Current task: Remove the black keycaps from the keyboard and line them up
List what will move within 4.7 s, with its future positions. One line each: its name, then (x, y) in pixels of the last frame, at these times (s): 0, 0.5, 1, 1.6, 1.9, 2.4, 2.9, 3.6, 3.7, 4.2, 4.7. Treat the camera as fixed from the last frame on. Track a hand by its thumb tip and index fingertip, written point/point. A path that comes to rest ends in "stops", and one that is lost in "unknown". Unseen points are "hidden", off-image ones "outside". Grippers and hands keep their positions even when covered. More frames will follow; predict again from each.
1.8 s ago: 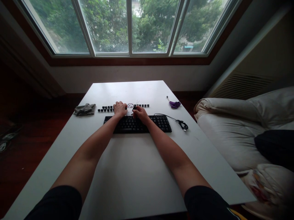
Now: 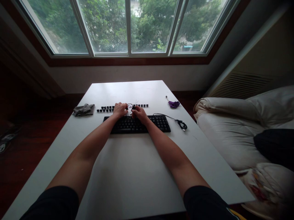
black wire keycap puller: (134, 108) (134, 107) (133, 108) (134, 108) (134, 108) (134, 107) (133, 108) (147, 118) (147, 118) (142, 117) (136, 112)
left hand: (127, 110)/(128, 108) (127, 110)/(127, 108) (127, 110)/(126, 109) (125, 111)/(125, 108) (124, 111)/(124, 109) (124, 110)/(124, 108) (129, 125)/(129, 121) (136, 136)/(136, 125) stops
right hand: (131, 110)/(133, 111) (131, 110)/(133, 111) (131, 110)/(133, 111) (131, 110)/(133, 111) (132, 110)/(133, 111) (132, 110)/(133, 111) (132, 109)/(134, 111) (144, 120)/(146, 120) (144, 120)/(146, 120) (141, 118)/(140, 118) (136, 114)/(135, 114)

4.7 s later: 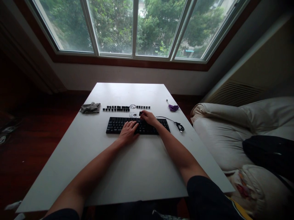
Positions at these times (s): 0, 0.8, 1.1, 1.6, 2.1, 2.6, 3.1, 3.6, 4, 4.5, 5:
black wire keycap puller: (141, 114) (142, 117) (146, 113) (138, 120) (140, 117) (140, 116) stops
small black keycap: hidden hidden (141, 118) (134, 123) (136, 121) (137, 121) (130, 113) (132, 109) stops
left hand: (138, 134)/(140, 124) (140, 134)/(141, 125) (139, 134)/(140, 125) (132, 125)/(133, 121) (135, 124)/(137, 121) (136, 125)/(137, 122) (130, 116)/(131, 113) (132, 111)/(133, 109) (132, 111)/(133, 109) (132, 111)/(133, 109) (133, 116)/(134, 116)
right hand: (141, 115)/(140, 115) (142, 119)/(140, 118) (144, 115)/(144, 115) (137, 122)/(136, 121) (139, 119)/(139, 119) (140, 118)/(140, 118) (140, 117)/(141, 118) stops

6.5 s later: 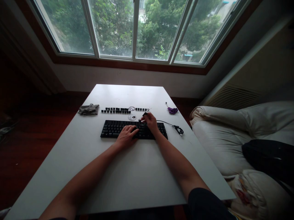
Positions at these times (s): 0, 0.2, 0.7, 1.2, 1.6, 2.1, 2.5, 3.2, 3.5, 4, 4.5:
black wire keycap puller: (145, 115) (143, 116) (139, 119) (140, 117) (140, 117) (140, 118) (141, 118) (141, 118) (140, 119) (141, 118) (142, 116)
small black keycap: (140, 121) (139, 122) (136, 123) (136, 123) (136, 123) (138, 123) (134, 120) (133, 111) stops
left hand: (137, 139)/(140, 130) (137, 137)/(139, 129) (135, 127)/(135, 123) (134, 126)/(136, 123) (134, 127)/(137, 121) (136, 128)/(140, 125) (135, 123)/(136, 121) (133, 113)/(135, 111) (133, 113)/(134, 111) (135, 113)/(135, 111) (136, 121)/(137, 120)
right hand: (144, 117)/(144, 117) (143, 117)/(143, 117) (139, 121)/(139, 120) (140, 119)/(140, 120) (139, 119)/(141, 121) (140, 120)/(141, 121) (140, 120)/(141, 121) (140, 120)/(141, 122) (140, 120)/(141, 122) (141, 120)/(141, 121) (143, 117)/(142, 117)

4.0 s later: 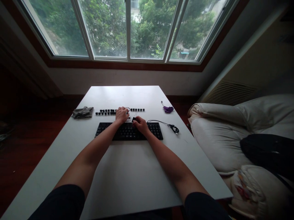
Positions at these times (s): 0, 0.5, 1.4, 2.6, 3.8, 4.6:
black wire keycap puller: (134, 119) (135, 117) (137, 117) (134, 121) (142, 115) (142, 115)
left hand: (129, 114)/(129, 113) (130, 122)/(131, 121) (133, 129)/(133, 126) (133, 129)/(132, 128) (132, 129)/(131, 127) (133, 120)/(135, 117)
right hand: (134, 121)/(135, 122) (136, 118)/(136, 118) (137, 118)/(137, 118) (135, 123)/(134, 123) (141, 115)/(142, 116) (143, 116)/(143, 117)

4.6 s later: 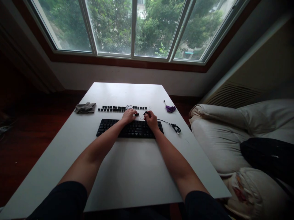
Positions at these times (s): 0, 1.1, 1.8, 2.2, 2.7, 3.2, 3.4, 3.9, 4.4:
black wire keycap puller: (146, 113) (146, 113) (145, 114) (147, 115) (148, 116) (144, 116) (145, 114) (137, 110) (137, 109)
left hand: (135, 117)/(137, 115) (134, 112)/(136, 111) (138, 115)/(139, 115) (140, 114)/(140, 114) (140, 115)/(139, 113) (136, 116)/(138, 114) (134, 121)/(135, 116) (138, 139)/(141, 132) (137, 138)/(138, 127)
right hand: (146, 113)/(146, 114) (146, 114)/(146, 115) (145, 115)/(145, 115) (146, 117)/(146, 114) (145, 115)/(144, 114) (140, 117)/(140, 114) (141, 114)/(141, 112) (136, 112)/(136, 110) (135, 112)/(135, 109)

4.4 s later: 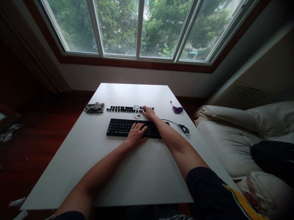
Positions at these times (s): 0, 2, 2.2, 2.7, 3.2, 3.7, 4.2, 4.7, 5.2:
black wire keycap puller: (145, 110) (159, 115) (158, 115) (156, 116) (153, 116) stops
right hand: (143, 112)/(143, 109) (158, 116)/(157, 113) (156, 117)/(156, 115) (155, 117)/(155, 115) (152, 114)/(151, 116) (151, 113)/(150, 116) (150, 114)/(150, 117) stops

